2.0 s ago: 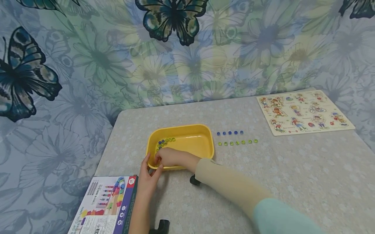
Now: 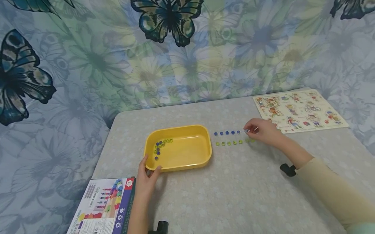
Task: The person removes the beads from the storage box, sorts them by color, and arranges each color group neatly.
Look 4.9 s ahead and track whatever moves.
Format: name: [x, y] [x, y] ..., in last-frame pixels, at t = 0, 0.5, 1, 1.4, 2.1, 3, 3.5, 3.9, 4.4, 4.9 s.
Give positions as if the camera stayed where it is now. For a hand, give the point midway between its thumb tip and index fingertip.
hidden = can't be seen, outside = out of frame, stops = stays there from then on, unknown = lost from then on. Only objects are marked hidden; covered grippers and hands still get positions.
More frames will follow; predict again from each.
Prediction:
blue glass bead: [246, 131] [255, 130] [244, 131] stops
green glass bead: hidden hidden hidden hidden hidden hidden hidden [156, 160] [169, 154] [227, 134]
right hand: [240, 132] [251, 134] [239, 132] [239, 132] [213, 132] [158, 162] [151, 165] [152, 167] [164, 155] [221, 136]

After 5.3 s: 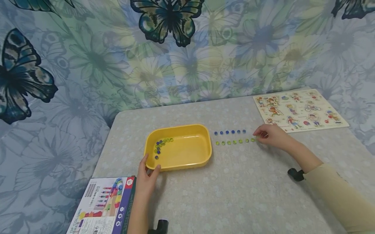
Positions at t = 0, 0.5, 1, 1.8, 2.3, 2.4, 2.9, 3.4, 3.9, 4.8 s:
blue glass bead: [156, 157] [156, 157] [156, 157] [156, 157] [156, 157] [156, 157] [156, 157] [157, 157] [160, 156] [204, 128]
right hand: [251, 137] [253, 139] [252, 138] [223, 123] [173, 151] [167, 156] [151, 157] [153, 159] [157, 158] [199, 130]

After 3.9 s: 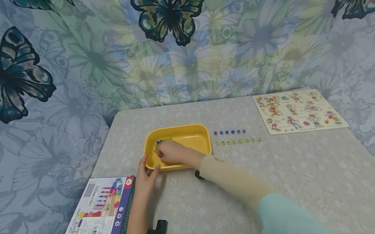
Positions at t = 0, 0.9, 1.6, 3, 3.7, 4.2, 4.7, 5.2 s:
blue glass bead: [159, 155] [204, 128] [251, 129] stops
right hand: [156, 157] [199, 130] [246, 131] [206, 128] [157, 150] [155, 150] [155, 153] [157, 154]

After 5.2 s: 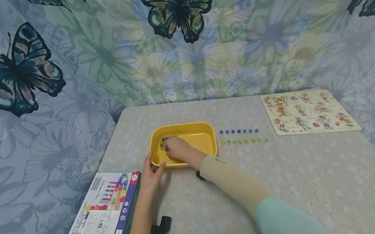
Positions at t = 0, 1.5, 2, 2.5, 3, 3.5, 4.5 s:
blue glass bead: [166, 150] [264, 127] [263, 130] stops
right hand: [162, 151] [259, 130] [258, 132] [253, 125] [208, 128] [176, 138] [173, 142]

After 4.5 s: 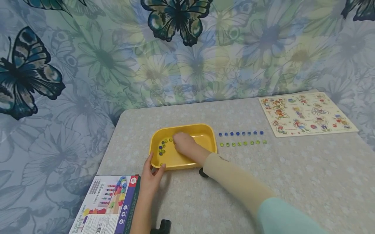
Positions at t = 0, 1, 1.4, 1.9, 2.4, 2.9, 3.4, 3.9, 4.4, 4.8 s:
green glass bead: [174, 140] [221, 139] [222, 149] stops
right hand: [172, 144] [214, 140] [217, 151] [216, 152] [216, 147] [190, 148] [161, 152] stops

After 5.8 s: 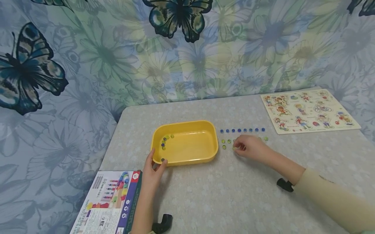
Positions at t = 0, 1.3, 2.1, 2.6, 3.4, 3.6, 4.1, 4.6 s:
green glass bead: [163, 148] [163, 148] [163, 148] [163, 148] [164, 148] [164, 148] [172, 140] [223, 135]
right hand: [229, 149] [223, 146] [169, 149] [159, 148] [160, 148] [160, 149] [168, 143] [217, 136]

